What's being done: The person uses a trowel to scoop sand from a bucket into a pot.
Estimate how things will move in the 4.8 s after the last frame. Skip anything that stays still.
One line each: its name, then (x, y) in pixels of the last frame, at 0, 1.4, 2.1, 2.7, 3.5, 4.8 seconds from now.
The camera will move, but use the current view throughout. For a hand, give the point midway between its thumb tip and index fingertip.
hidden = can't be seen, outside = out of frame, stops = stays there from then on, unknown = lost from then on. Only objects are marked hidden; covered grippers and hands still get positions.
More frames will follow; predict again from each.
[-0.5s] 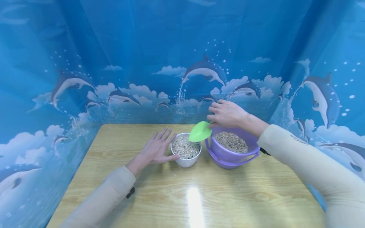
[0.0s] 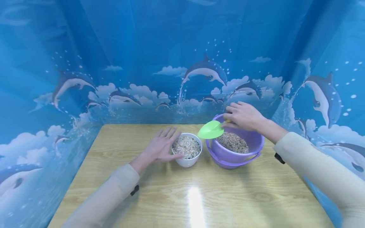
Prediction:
green trowel with yellow handle: (214, 129) (239, 130) (238, 131) (236, 128) (231, 134) (229, 138)
left hand: (182, 143) (212, 137) (217, 135) unknown
right hand: (224, 125) (250, 129) (245, 127) (240, 124) (234, 129) (231, 135)

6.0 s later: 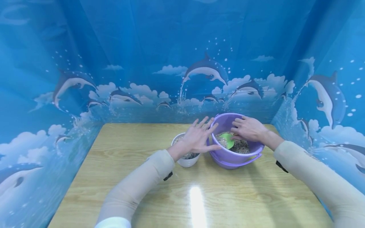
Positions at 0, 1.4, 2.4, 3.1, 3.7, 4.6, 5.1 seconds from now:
green trowel with yellow handle: (229, 139) (235, 136) (236, 134) (236, 132) (228, 131) (208, 135) (202, 136)
right hand: (233, 137) (243, 134) (244, 132) (245, 131) (237, 129) (215, 132) (210, 132)

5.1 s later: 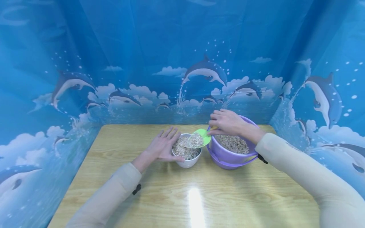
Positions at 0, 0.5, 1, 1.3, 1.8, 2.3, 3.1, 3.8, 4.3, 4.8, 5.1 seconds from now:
green trowel with yellow handle: (202, 137) (200, 138) (199, 137) (199, 137) (199, 132) (201, 130) (202, 128) (210, 126) (222, 128) (233, 130) (237, 131)
right hand: (210, 133) (207, 133) (205, 132) (205, 132) (204, 127) (205, 124) (207, 120) (220, 122) (231, 126) (243, 129) (248, 129)

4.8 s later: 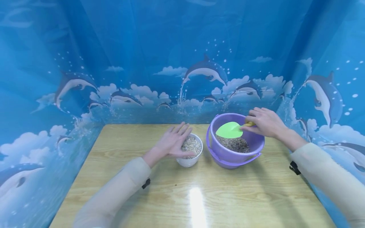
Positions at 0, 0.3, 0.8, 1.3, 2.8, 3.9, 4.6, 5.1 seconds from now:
green trowel with yellow handle: (234, 129) (238, 130) (241, 131) (241, 131) (234, 139) (229, 140) (230, 138) (231, 136)
left hand: (193, 140) (202, 138) unknown
right hand: (243, 128) (248, 129) (250, 128) (247, 127) (236, 134) (234, 137) (237, 136) (239, 134)

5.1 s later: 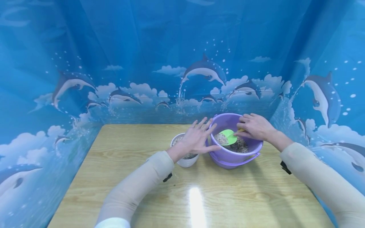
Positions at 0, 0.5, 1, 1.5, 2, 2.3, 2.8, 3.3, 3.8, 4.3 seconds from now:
green trowel with yellow handle: (230, 136) (231, 136) (232, 135) (231, 135) (232, 134) (233, 131) (230, 129) (221, 129) (212, 131) (207, 130)
right hand: (238, 134) (240, 134) (240, 134) (240, 133) (241, 132) (242, 131) (239, 128) (230, 128) (221, 128) (214, 126)

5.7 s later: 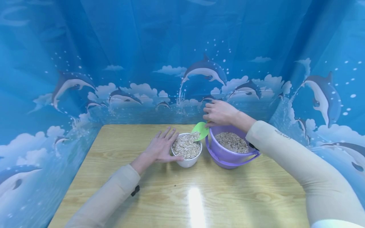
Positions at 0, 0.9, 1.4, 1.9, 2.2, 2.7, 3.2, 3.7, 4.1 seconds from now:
green trowel with yellow handle: (201, 130) (202, 131) (203, 131) (206, 131) (208, 130) (215, 129) (227, 128) (235, 131) (237, 132)
right hand: (207, 124) (205, 125) (206, 124) (211, 124) (215, 124) (225, 125) (236, 127) (245, 130) (247, 132)

